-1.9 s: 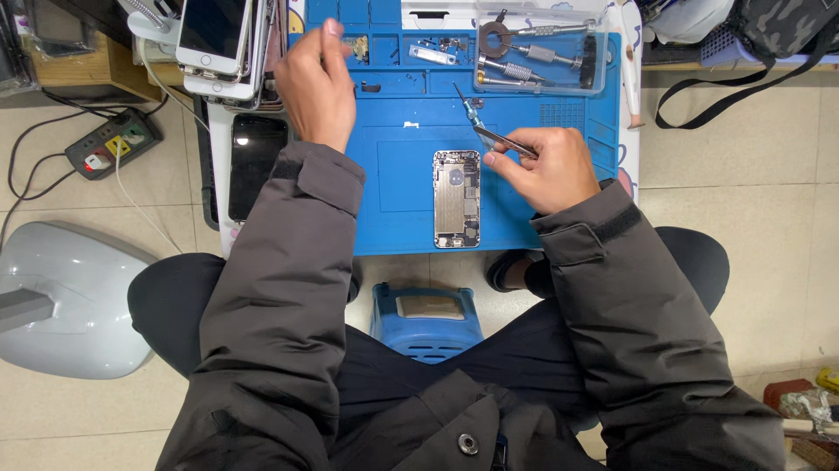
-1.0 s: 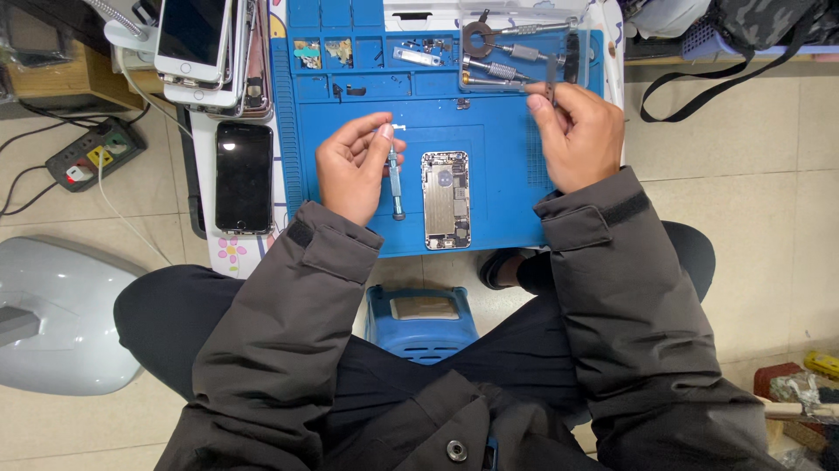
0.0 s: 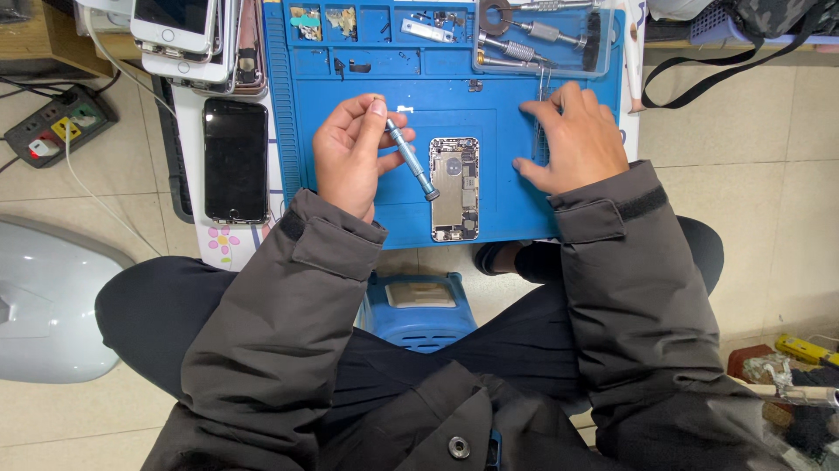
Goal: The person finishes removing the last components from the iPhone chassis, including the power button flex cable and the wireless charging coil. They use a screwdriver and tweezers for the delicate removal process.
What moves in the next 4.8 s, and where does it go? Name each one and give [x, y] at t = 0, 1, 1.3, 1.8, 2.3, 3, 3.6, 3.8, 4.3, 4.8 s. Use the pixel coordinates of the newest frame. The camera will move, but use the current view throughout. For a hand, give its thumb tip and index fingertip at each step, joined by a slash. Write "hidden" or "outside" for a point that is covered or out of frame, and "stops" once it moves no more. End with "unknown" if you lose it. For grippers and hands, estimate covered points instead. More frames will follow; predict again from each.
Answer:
blue precision screwdriver: [409, 157] [486, 111] [484, 115] [473, 124] [468, 127] [452, 113] [456, 113] [463, 120] stops
metal tweezers: [540, 111] [521, 85] stops
left hand: [380, 107]/[384, 100] [474, 206]/[444, 157] [473, 203]/[445, 155] [471, 206]/[449, 157] [471, 206]/[446, 157] [473, 207]/[447, 159] [477, 243]/[450, 173] [472, 247]/[453, 177] stops
right hand: [515, 164]/[525, 105] [473, 116]/[476, 109] [467, 124]/[470, 120] [458, 131]/[461, 124] [450, 132]/[454, 128] [440, 111]/[447, 108] [442, 118]/[448, 106] [450, 126]/[440, 100] [456, 119]/[449, 113] [451, 124]/[444, 113]

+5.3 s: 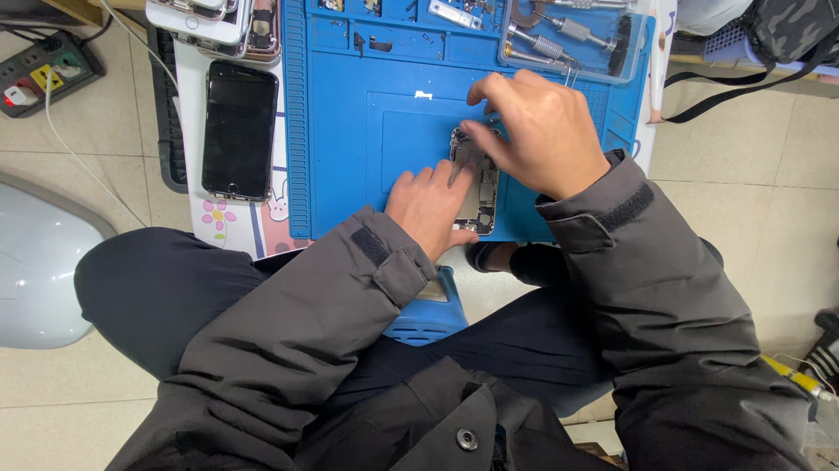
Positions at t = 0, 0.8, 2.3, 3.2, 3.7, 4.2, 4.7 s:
blue precision screwdriver: [490, 115] [491, 115] [556, 120] [546, 120] [544, 124] [528, 121] [483, 150]
left hand: [475, 240]/[470, 168] [476, 239]/[470, 167] [453, 132]/[459, 118] [466, 137]/[472, 118] [470, 140]/[471, 116] [465, 134]/[464, 103] [474, 142]/[466, 98]
right hand: [466, 123]/[476, 99] [473, 127]/[479, 109] [542, 105]/[551, 106] [532, 105]/[541, 110] [528, 100]/[527, 107] [512, 122]/[513, 108] [477, 161]/[474, 155]

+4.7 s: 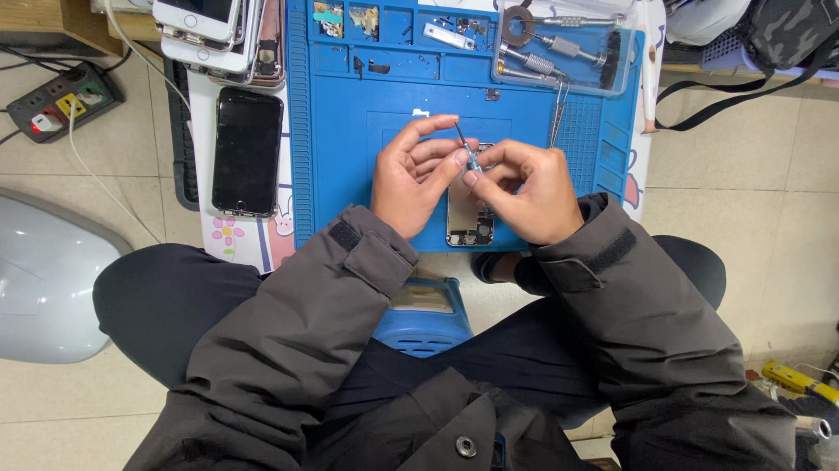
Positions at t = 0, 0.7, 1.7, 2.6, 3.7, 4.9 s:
blue precision screwdriver: [475, 164] [442, 168] [447, 187] [456, 203] [440, 233] [452, 228]
metal tweezers: [556, 116] [556, 116] [532, 145] [533, 142] [459, 101] [568, 145]
left hand: [465, 156]/[456, 115] [434, 136]/[424, 103] [443, 154]/[444, 124] [459, 172]/[464, 141] [454, 198]/[464, 186] [457, 198]/[470, 173]
right hand: [469, 174]/[467, 169] [537, 105]/[536, 104] [528, 113]/[536, 105] [487, 138]/[488, 138] [437, 101]/[433, 94] [549, 121]/[538, 121]

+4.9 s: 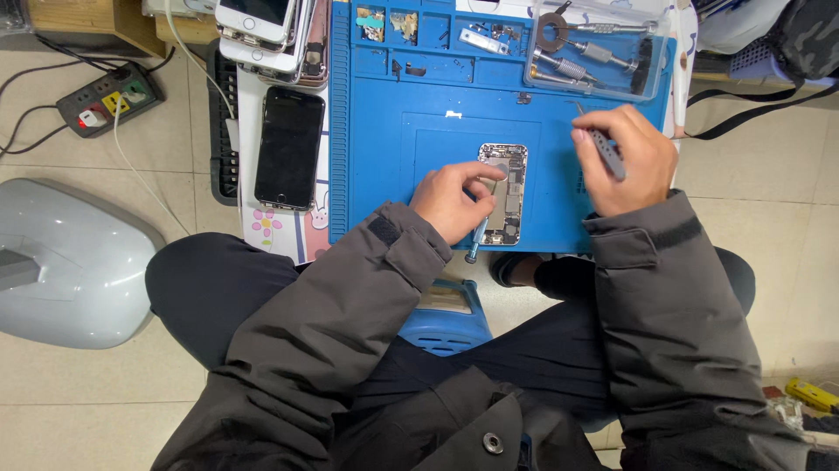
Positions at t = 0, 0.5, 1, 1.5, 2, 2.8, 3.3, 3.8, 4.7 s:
blue precision screwdriver: [481, 226] [496, 192] [519, 186] [558, 107] [535, 122] [524, 129] [510, 120] hidden hidden
metal tweezers: [603, 147] [575, 158] [580, 134] hidden hidden hidden hidden hidden hidden
left hand: [487, 198]/[501, 174] [485, 161]/[483, 140] [495, 151]/[490, 151] [469, 135]/[471, 172] [486, 186]/[482, 156] [488, 188]/[487, 156] [486, 194]/[486, 158] [483, 190]/[483, 166] [484, 193]/[487, 161]
right hand: [582, 124]/[572, 124] [562, 188]/[570, 150] [504, 191]/[503, 176] [560, 100]/[548, 102] [528, 121]/[522, 123] [511, 128]/[509, 126] [492, 109]/[521, 125] [497, 108]/[499, 102] [507, 130]/[500, 107]

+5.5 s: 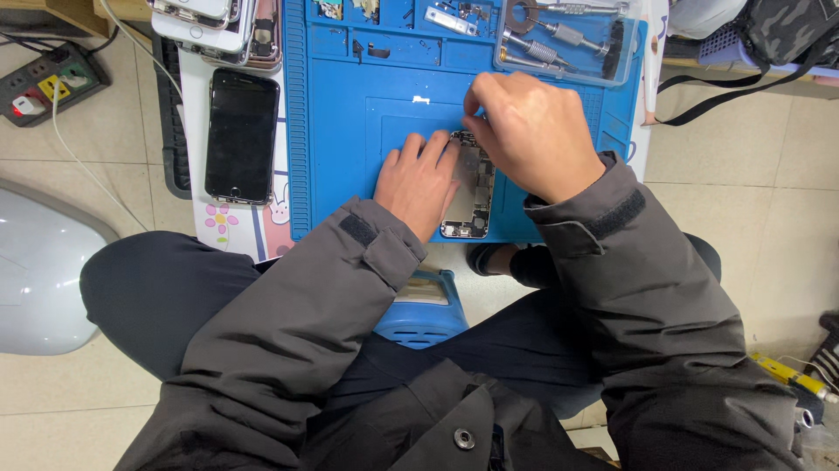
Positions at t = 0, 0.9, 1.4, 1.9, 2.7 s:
right hand: [470, 114]/[478, 107] [465, 115]/[468, 103] [483, 115]/[467, 108] [484, 123]/[473, 118] [476, 121]/[468, 110]

